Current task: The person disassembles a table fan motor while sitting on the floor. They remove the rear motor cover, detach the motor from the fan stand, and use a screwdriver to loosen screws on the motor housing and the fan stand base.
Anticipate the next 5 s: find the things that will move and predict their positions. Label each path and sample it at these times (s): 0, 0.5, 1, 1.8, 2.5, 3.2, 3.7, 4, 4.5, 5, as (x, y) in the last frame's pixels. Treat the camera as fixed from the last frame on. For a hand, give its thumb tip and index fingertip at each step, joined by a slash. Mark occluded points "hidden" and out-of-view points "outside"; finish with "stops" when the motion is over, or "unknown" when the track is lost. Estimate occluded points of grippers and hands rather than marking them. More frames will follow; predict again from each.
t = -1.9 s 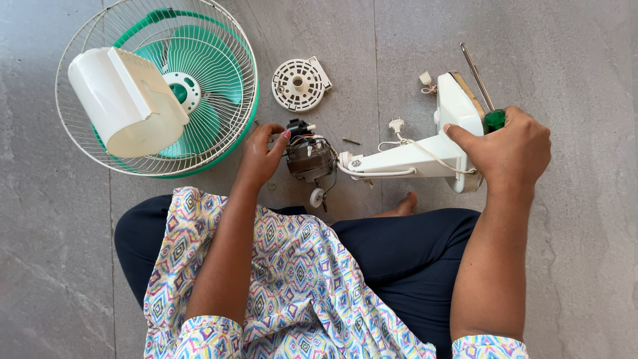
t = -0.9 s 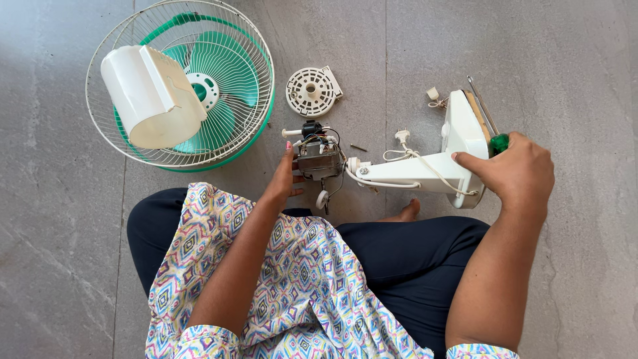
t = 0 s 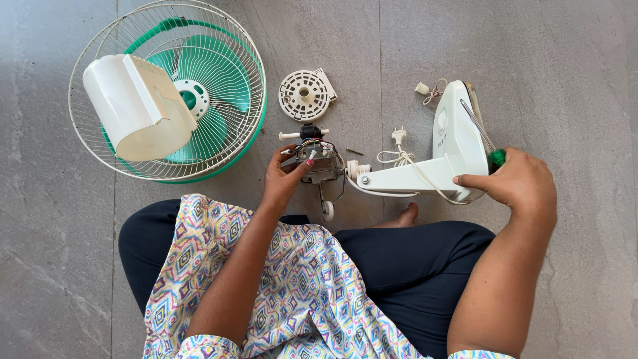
green-handled screwdriver: (486, 139) (484, 144) (485, 148) (372, 140) (333, 146) (338, 142) (335, 142) (339, 137) stops
left hand: (310, 162)/(295, 145) (314, 169)/(297, 145) (305, 157)/(302, 152) (312, 170)/(288, 145) (315, 177)/(279, 153) (315, 175)/(284, 149) (291, 153)/(289, 151) (283, 152)/(285, 149) (285, 151)/(289, 150) (286, 145)/(290, 141)
right hand: (456, 190)/(495, 172) (456, 194)/(486, 175) (454, 196)/(487, 177) (364, 160)/(367, 154) (337, 166)/(338, 156) (338, 161)/(339, 155) (338, 163)/(338, 157) (335, 157)/(339, 149) (328, 152)/(332, 148) (328, 150)/(334, 148)

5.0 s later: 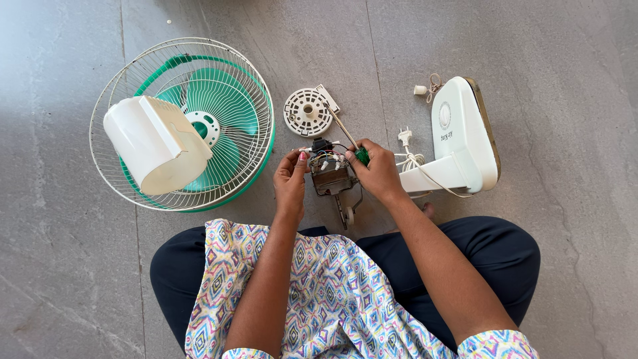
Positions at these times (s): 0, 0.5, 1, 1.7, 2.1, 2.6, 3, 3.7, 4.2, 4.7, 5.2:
green-handled screwdriver: (351, 140) (348, 140) (340, 144) (348, 137) (339, 145) (335, 147) (335, 147) (335, 148) (361, 133) (514, 109) (485, 112)
left hand: (303, 156)/(306, 151) (304, 154)/(304, 152) (307, 154)/(304, 152) (311, 153)/(309, 153) (307, 155)/(306, 158) (308, 159)/(307, 161) (315, 165)/(301, 154) (327, 168)/(328, 162) (336, 179)/(326, 164) (369, 199)/(365, 177) (370, 192)/(340, 175)
right hand: (345, 154)/(350, 152) (346, 154)/(354, 147) (349, 159)/(347, 147) (348, 153)/(350, 148) (346, 161)/(345, 152) (344, 163)/(344, 151) (339, 168)/(340, 149) (340, 166)/(341, 151) (358, 153)/(367, 126) (487, 130)/(505, 125) (463, 141)/(484, 141)

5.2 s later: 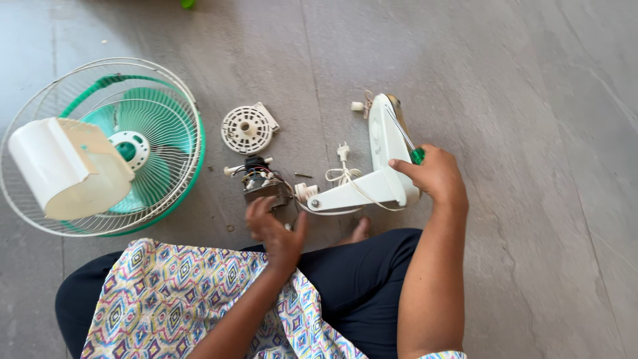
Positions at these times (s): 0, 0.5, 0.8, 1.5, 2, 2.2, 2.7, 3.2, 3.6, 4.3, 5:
green-handled screwdriver: (408, 139) (411, 141) (411, 140) (422, 134) (414, 136) (410, 136) (408, 141) (371, 175) (354, 197) (304, 207) (264, 224)
white fan stand with base: (382, 175) (384, 180) (386, 181) (391, 169) (388, 165) (385, 166) (378, 168) (355, 184) (335, 196) (318, 190) (289, 206)
metal fan motor with wires: (263, 185) (269, 193) (270, 193) (278, 127) (295, 98) (293, 97) (299, 88) stops
left hand: (304, 217)/(271, 200) (290, 212)/(249, 203) (281, 212)/(253, 203) (273, 153)/(257, 129) (285, 119)/(275, 95) (284, 119)/(275, 93) (329, 211)/(324, 191) (295, 278)/(294, 260) (288, 279)/(286, 264) (279, 292)/(278, 277) (298, 268)/(291, 246)
right hand: (388, 167)/(411, 166) (388, 177)/(416, 167) (389, 179)/(418, 164) (397, 170)/(422, 169) (388, 161)/(418, 169) (386, 161)/(413, 170) (386, 159)/(414, 172) (365, 185)/(390, 193) (347, 206)/(374, 210) (333, 220)/(322, 198) (285, 232)/(279, 201)

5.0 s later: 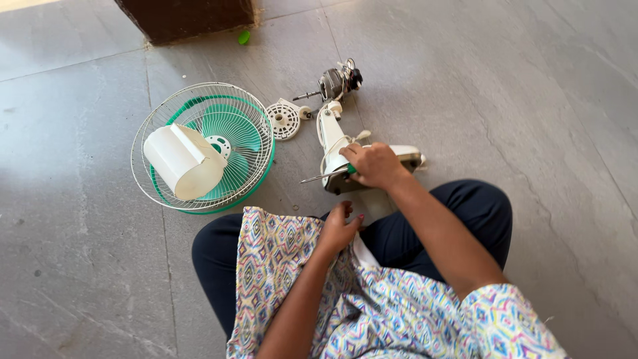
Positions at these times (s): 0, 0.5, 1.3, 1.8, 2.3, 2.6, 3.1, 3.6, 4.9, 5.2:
green-handled screwdriver: (333, 174) (339, 152) (387, 132) (380, 138) (385, 165) (373, 204) (367, 200) (364, 197) (364, 198) (373, 191)
white fan stand with base: (349, 160) (334, 159) (336, 154) (332, 159) (329, 159) (329, 158) (327, 158) (328, 159) (334, 154) (332, 154)
left hand: (360, 218)/(349, 205) (354, 193)/(317, 182) (324, 179)/(302, 164) (324, 176)/(302, 165) (319, 171)/(298, 160) (319, 170)/(297, 158) (317, 171)/(296, 158) (317, 171)/(296, 158) (327, 176)/(301, 147) (326, 176)/(300, 147)
right hand: (350, 178)/(344, 151) (339, 169)/(349, 138) (355, 155)/(365, 135) (351, 162)/(363, 140) (376, 187)/(388, 168) (374, 225)/(376, 207) (372, 220)/(369, 204) (367, 218)/(365, 202) (360, 206)/(352, 206) (367, 206)/(369, 204)

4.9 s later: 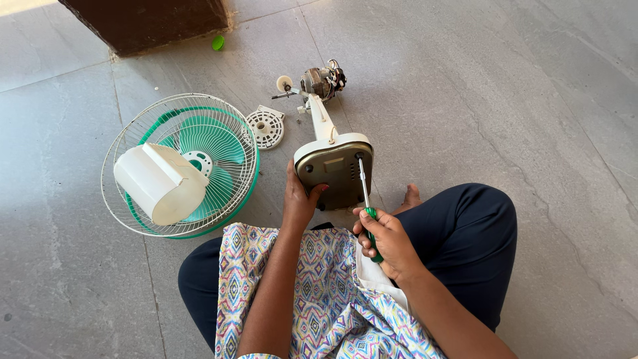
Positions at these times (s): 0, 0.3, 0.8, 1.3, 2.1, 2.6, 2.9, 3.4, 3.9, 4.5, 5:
green-handled screwdriver: (368, 206) (377, 198) (377, 198) (380, 198) (381, 197) (383, 197) (383, 196) (383, 196) (384, 199) (375, 203) (385, 199)
left hand: (326, 185)/(296, 156) (324, 185)/(295, 156) (324, 185)/(294, 156) (325, 185)/(296, 157) (324, 184)/(296, 157) (324, 185)/(296, 157) (323, 185)/(295, 157) (323, 187)/(292, 160) (327, 195)/(291, 171) stops
right hand: (365, 215)/(356, 215) (372, 215)/(373, 211) (378, 218)/(382, 199) (381, 213)/(383, 197) (389, 211)/(390, 196) (391, 215)/(394, 200) (387, 212)/(397, 195) (391, 214)/(399, 198) (386, 224)/(398, 203) (375, 226)/(373, 220) (384, 230)/(381, 222)

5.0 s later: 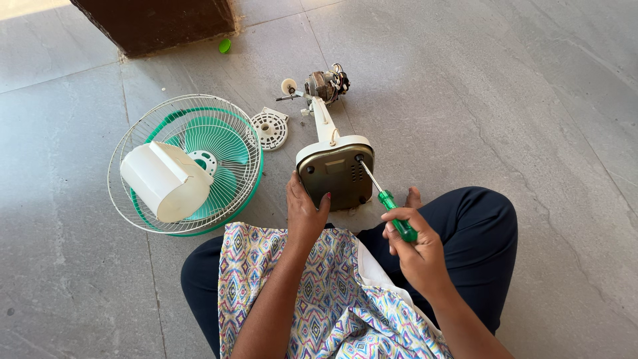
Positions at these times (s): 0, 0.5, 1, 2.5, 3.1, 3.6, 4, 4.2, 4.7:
right hand: (384, 229)/(381, 221) (402, 222)/(410, 210) (392, 225)/(389, 216) (392, 223)/(388, 211) (395, 220)/(388, 209) (393, 218)/(383, 208) (390, 219)/(399, 199) (392, 219)/(388, 204) (392, 219)/(406, 195)

